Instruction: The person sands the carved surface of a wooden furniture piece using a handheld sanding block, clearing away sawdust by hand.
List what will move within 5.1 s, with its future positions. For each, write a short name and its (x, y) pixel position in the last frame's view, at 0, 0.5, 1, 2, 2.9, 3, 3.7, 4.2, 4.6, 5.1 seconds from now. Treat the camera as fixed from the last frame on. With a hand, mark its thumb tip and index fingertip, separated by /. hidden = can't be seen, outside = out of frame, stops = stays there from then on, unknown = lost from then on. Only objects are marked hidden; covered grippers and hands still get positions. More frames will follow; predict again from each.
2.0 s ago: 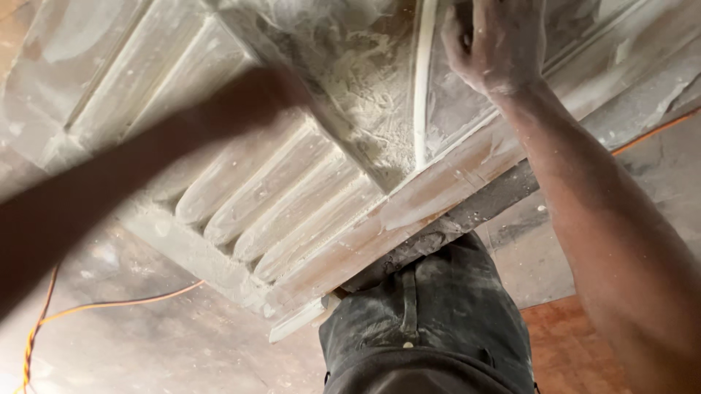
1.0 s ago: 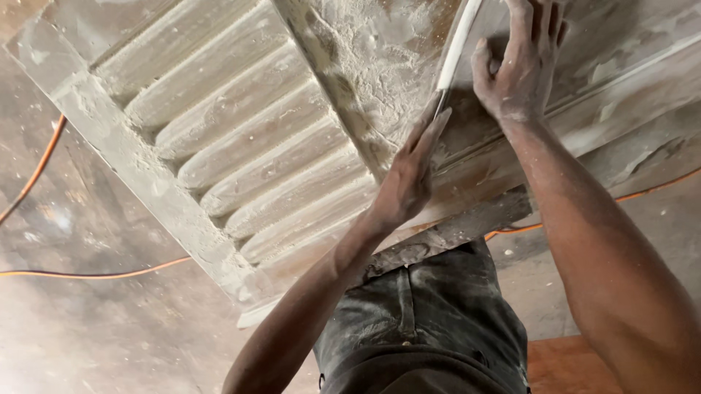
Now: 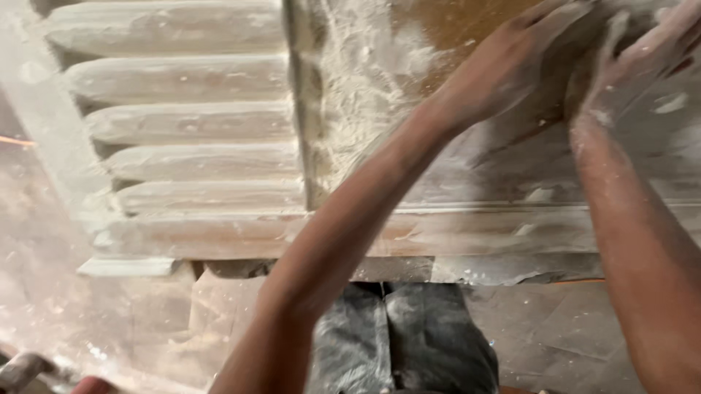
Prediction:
folded gray sandpaper pad: (502, 71) outside (394, 160) (375, 164) (361, 204) (360, 208) (361, 208) (348, 194) (345, 196) (351, 213)
left hand: (529, 62)/(558, 12) (541, 59)/(568, 9) (370, 169)/(377, 139) (272, 145)/(246, 121) (306, 140)/(270, 110) (306, 144)/(271, 110) (302, 141)/(271, 113) (290, 145)/(267, 116) (296, 143)/(270, 113) (294, 145)/(268, 122)
right hand: (614, 36)/(693, 4) (587, 38)/outside (429, 126)/(436, 80) (370, 181)/(369, 170) (356, 186)/(365, 185) (349, 192)/(358, 192) (347, 196)/(353, 195) (327, 197)/(339, 204) (325, 197)/(336, 201) (340, 211)/(348, 216)

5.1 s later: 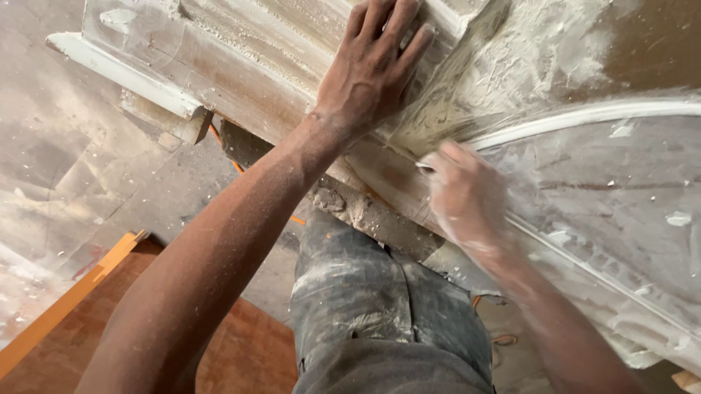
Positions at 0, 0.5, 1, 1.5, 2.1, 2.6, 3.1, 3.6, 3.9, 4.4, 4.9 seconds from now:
folded gray sandpaper pad: (432, 167) (395, 145) (435, 166) (406, 152) (400, 140) (431, 168) (429, 166) (455, 156) (494, 149) (550, 133) (545, 138)
left hand: (418, 66)/(419, 24) (406, 64)/(417, 26) (413, 76)/(420, 48) (407, 98)/(435, 64) (429, 128)/(433, 68) (408, 93)/(431, 68) (407, 84)/(432, 67) (404, 89)/(430, 70) (408, 95)/(433, 68) (414, 85)/(435, 61) (414, 78)/(439, 47)
right hand: (425, 160)/(423, 169) (410, 145)/(408, 156) (434, 160)/(425, 167) (427, 151)/(423, 167) (414, 148)/(413, 165) (435, 163)/(427, 169) (441, 157)/(431, 163) (455, 154)/(448, 154) (490, 159)/(487, 156) (494, 172)/(484, 156) (486, 166)/(481, 153)

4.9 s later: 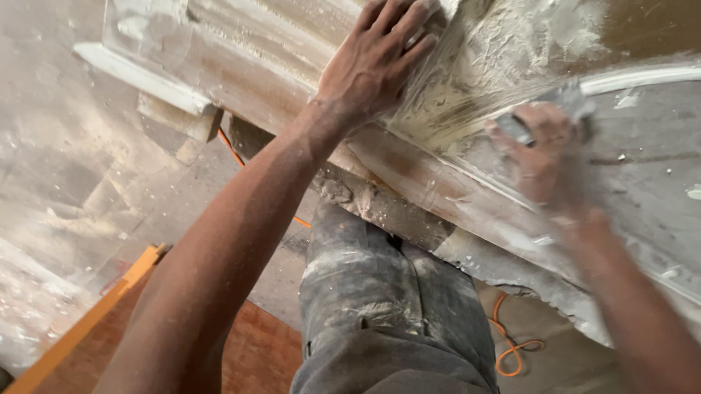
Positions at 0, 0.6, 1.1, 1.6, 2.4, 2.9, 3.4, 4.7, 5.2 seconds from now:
folded gray sandpaper pad: (542, 116) (496, 120) (592, 92) (494, 119) (496, 125) (532, 109) (482, 117) (586, 100) (562, 115)
left hand: (408, 68)/(430, 34) (410, 57)/(426, 26) (406, 51)/(426, 17) (417, 52)/(431, 23) (407, 60)/(422, 25) (409, 49)/(418, 26) (413, 60)/(422, 27) (396, 52)/(411, 21) unknown
right hand: (485, 149)/(480, 136) (459, 158)/(446, 151) (504, 125)/(517, 116) (455, 144)/(450, 138) (455, 148)/(451, 141) (479, 150)/(476, 143) (451, 155)/(436, 155) (542, 126)/(537, 113) (487, 127)/(488, 129)

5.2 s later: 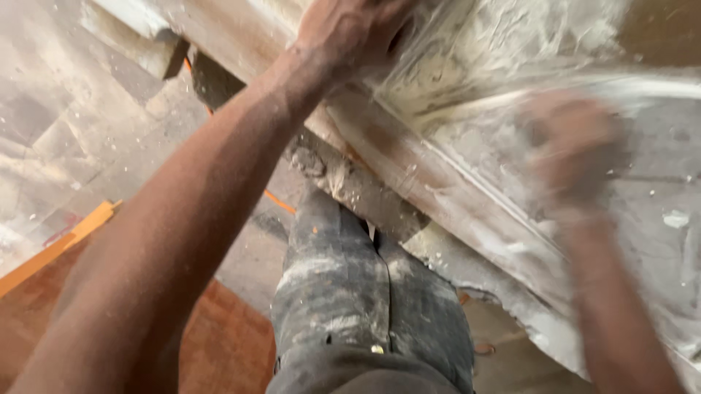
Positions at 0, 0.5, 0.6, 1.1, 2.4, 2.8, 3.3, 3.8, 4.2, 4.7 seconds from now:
folded gray sandpaper pad: (564, 118) (495, 113) (517, 111) (590, 93) hidden outside (596, 72) outside outside outside
right hand: (483, 119)/(483, 123) (458, 119)/(451, 123) (475, 115)/(474, 117) (549, 87)/(547, 97) (664, 92)/(656, 81) outside (624, 76)/(606, 73) outside outside outside

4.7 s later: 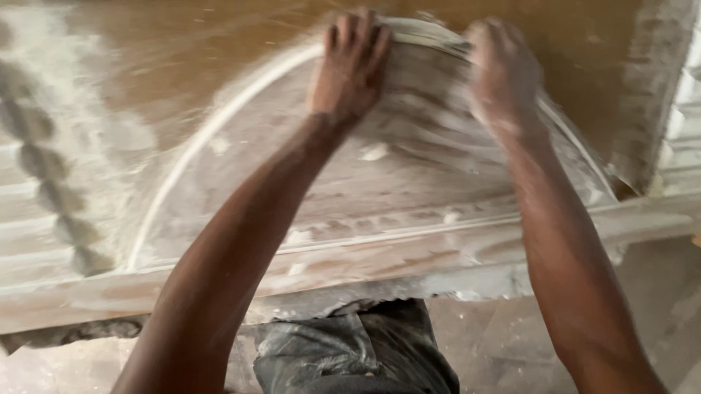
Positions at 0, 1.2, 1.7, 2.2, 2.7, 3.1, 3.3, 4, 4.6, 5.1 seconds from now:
folded gray sandpaper pad: (464, 49) (607, 152) (612, 158) (616, 164) (620, 170) (552, 115) (601, 160) (619, 182) (623, 190) (610, 175)
left hand: (383, 52)/(380, 23) (362, 33)/(353, 31) (364, 16)/(346, 3) (361, 29)/(347, 30) (358, 27)/(346, 25) (367, 27)/(348, 24) (364, 25)/(348, 18) (357, 20)/outside (359, 19)/outside (352, 20)/outside
right hand: (495, 56)/(487, 42) (599, 170)/(598, 150) (452, 39)/(444, 47) (429, 31)/(421, 35) (617, 178)/(630, 189) (570, 138)/(574, 126) (610, 172)/(612, 159) (624, 190)/(627, 199) (628, 199)/(622, 201) (596, 165)/(617, 146)

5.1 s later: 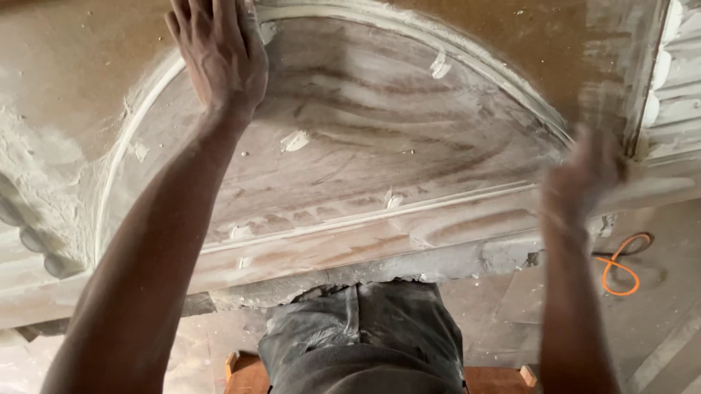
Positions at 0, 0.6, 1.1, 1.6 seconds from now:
folded gray sandpaper pad: (566, 142) (530, 121) (467, 85) (405, 47)
left hand: (234, 6)/outside (234, 4)/outside (233, 4)/outside (232, 2)/(226, 10)
right hand: (543, 134)/(564, 110) (529, 129)/(537, 109) (502, 110)/(501, 91) (424, 95)/(428, 61)

